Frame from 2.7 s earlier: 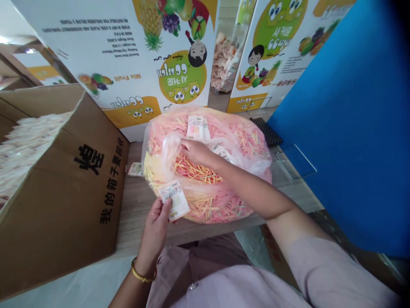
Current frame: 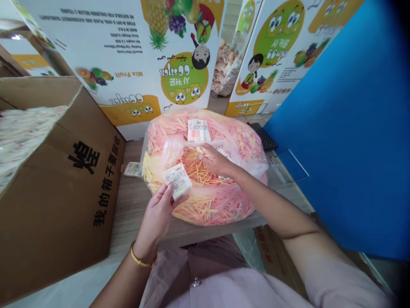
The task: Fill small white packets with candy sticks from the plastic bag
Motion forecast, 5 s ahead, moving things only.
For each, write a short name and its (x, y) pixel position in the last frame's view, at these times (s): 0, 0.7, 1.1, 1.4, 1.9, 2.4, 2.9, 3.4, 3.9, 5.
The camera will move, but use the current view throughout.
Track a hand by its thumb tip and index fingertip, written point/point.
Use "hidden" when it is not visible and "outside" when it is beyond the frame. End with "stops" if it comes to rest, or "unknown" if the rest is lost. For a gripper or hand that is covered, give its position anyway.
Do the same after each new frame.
small white packet: (177, 181) (192, 171) (191, 169) (192, 167) (197, 167) (198, 168) (197, 170) (197, 173) (214, 120) (195, 131)
bunch of candy sticks: (201, 151) (209, 149) (209, 158) (208, 165) (217, 150) (209, 151) (198, 163) hidden hidden hidden
left hand: (175, 183)/(179, 178) (191, 171)/(193, 170) (191, 170)/(194, 170) (195, 171)/(195, 173) (193, 173)/(197, 171) (196, 171)/(201, 171) (194, 169)/(197, 168) (203, 177)/(202, 172) (198, 181)/(198, 178) unknown
right hand: (196, 153)/(193, 155) (204, 150)/(200, 152) (202, 162)/(202, 164) (201, 170)/(200, 162) (217, 136)/(217, 157) (203, 142)/(199, 163) (197, 151)/(188, 161) (197, 169)/(194, 168) (217, 115)/(215, 113) (231, 163)/(235, 167)

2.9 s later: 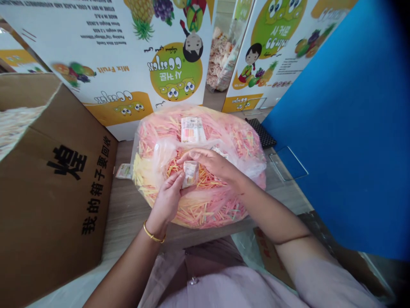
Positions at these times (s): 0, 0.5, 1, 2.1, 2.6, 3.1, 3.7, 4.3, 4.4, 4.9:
small white packet: (190, 173) (191, 176) (207, 118) (189, 130) stops
small white packet: hidden hidden (222, 167) (221, 167) (213, 177) (164, 195) (167, 200) (166, 201) (166, 202) (161, 196)
left hand: (187, 172)/(190, 170) (196, 180)/(196, 175) (190, 185)/(192, 181) unknown
right hand: (189, 153)/(180, 164) (190, 171)/(187, 171) (210, 113)/(209, 111) (228, 163)/(232, 167) (217, 170)/(213, 170) (212, 178)/(214, 180) (206, 174)/(206, 176) (189, 175)/(191, 175) (189, 175)/(191, 177) (192, 160)/(188, 154)

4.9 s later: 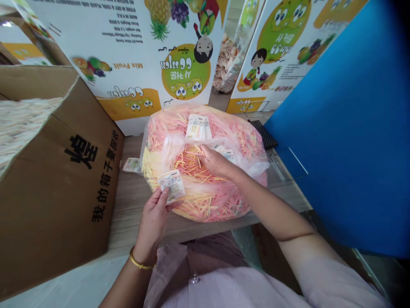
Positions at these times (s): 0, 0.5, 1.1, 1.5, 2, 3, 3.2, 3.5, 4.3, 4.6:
small white packet: (172, 186) (170, 184) (183, 172) (191, 169) (193, 167) (202, 169) (203, 167) (203, 165) stops
bunch of candy sticks: (199, 152) (195, 159) (208, 154) (210, 147) (214, 157) (217, 147) (218, 150) (213, 153) (219, 150) (208, 152)
left hand: (171, 188)/(173, 184) (168, 188)/(170, 186) (182, 175)/(184, 172) (189, 171)/(191, 169) (192, 174)/(193, 173) (193, 174)/(199, 174) (194, 174)/(199, 174) (196, 171)/(201, 172) (199, 171)/(202, 168) (196, 169)/(201, 168)
right hand: (198, 155)/(194, 150) (194, 164)/(192, 165) (201, 145)/(200, 157) (201, 145)/(205, 149) (206, 159)/(204, 156) (212, 137)/(203, 162) (218, 135)/(207, 157) (211, 136)/(206, 154) (220, 131)/(214, 152) (204, 143)/(196, 160)

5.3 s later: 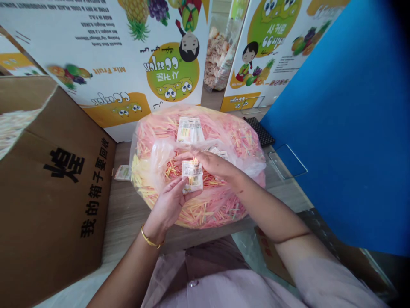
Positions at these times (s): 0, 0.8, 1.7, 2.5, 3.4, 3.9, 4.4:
small white packet: (192, 175) (193, 176) (186, 127) (185, 131) stops
small white packet: hidden hidden (223, 165) (223, 165) (152, 194) stops
bunch of candy sticks: (194, 167) (193, 181) hidden hidden hidden hidden hidden
left hand: (190, 176)/(192, 177) (190, 180)/(191, 179) (184, 182)/(187, 178) (187, 185)/(190, 181) (151, 197)/(154, 188) stops
right hand: (189, 146)/(179, 163) (198, 139)/(186, 144) (187, 120)/(187, 120) (231, 151)/(230, 157) (190, 165)/(186, 165) (169, 166)/(169, 170) (182, 165)/(177, 166)

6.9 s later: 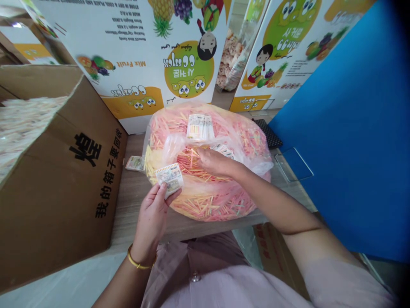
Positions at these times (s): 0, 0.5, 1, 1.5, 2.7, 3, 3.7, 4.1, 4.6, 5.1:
small white packet: (170, 180) (192, 164) (196, 159) (198, 161) (201, 163) (204, 162) (201, 163) (203, 163) (202, 166) (199, 165)
bunch of candy sticks: (200, 149) (208, 148) (217, 144) (213, 145) (201, 145) (219, 135) (207, 150) (208, 150) (202, 161) (198, 169)
left hand: (168, 182)/(172, 178) (192, 168)/(194, 167) (195, 164)/(195, 164) (195, 166)/(199, 164) (198, 168)/(202, 164) (199, 169)/(202, 165) (199, 168)/(202, 166) (200, 167)/(203, 165) (201, 167)/(203, 162) (201, 172)/(201, 166)
right hand: (197, 159)/(188, 149) (200, 149)/(198, 151) (207, 146)/(207, 148) (203, 148)/(206, 151) (194, 145)/(203, 147) (220, 113)/(217, 136) (211, 129)/(198, 150) (203, 136)/(194, 157) (198, 141)/(189, 156) (204, 141)/(198, 143)

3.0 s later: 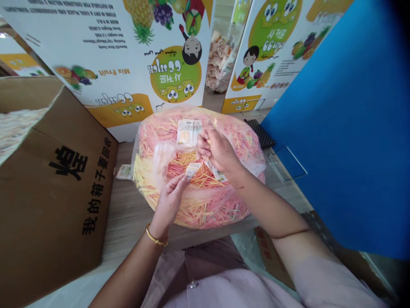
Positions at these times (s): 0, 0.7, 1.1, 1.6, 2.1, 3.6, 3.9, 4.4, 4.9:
small white packet: (193, 169) (190, 171) (192, 171) (191, 174) (188, 173) (185, 133) stops
small white packet: hidden hidden hidden hidden hidden (221, 166) (221, 166) (221, 166) (179, 186)
bunch of candy sticks: (207, 141) (195, 157) (197, 157) (192, 169) (188, 177) hidden hidden hidden hidden
left hand: (189, 177)/(193, 172) (188, 176)/(193, 173) (189, 175)/(194, 172) (191, 175)/(194, 169) (190, 180)/(192, 173) (188, 180)/(190, 176) (188, 182)/(191, 178) (190, 186)/(193, 181) (180, 184)/(181, 177)
right hand: (205, 119)/(205, 142) (197, 136)/(186, 158) (190, 144)/(184, 165) (185, 148)/(178, 164) (192, 148)/(187, 150) (185, 126)/(184, 120) (218, 144)/(220, 150) (232, 155)/(232, 160) (198, 172)/(195, 175)

